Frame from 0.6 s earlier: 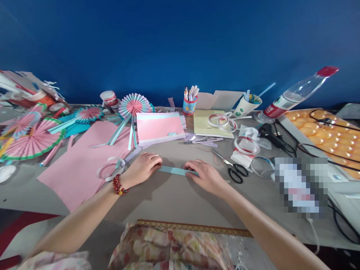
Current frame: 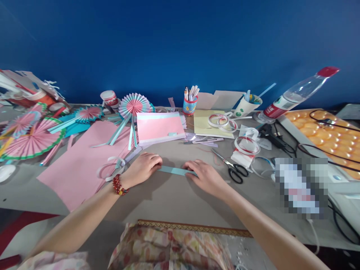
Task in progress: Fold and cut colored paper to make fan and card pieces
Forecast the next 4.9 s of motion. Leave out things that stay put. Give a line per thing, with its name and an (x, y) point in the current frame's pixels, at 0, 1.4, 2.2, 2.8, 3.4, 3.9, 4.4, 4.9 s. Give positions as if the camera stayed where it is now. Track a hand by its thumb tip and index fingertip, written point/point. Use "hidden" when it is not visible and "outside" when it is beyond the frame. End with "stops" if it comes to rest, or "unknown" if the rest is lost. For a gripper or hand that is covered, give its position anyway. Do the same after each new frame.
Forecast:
left hand: (162, 165)/(160, 167) (177, 188)/(182, 175) (177, 188)/(182, 175) (177, 188)/(183, 175) (157, 185)/(162, 171) (154, 178)/(160, 171) (165, 169)/(166, 168) (166, 162)/(166, 167)
right hand: (189, 173)/(185, 171) (201, 172)/(197, 171) (201, 172)/(198, 173) (199, 184)/(187, 177) (213, 189)/(200, 179) (208, 181)/(199, 175) (203, 167)/(202, 172) (201, 168)/(197, 167)

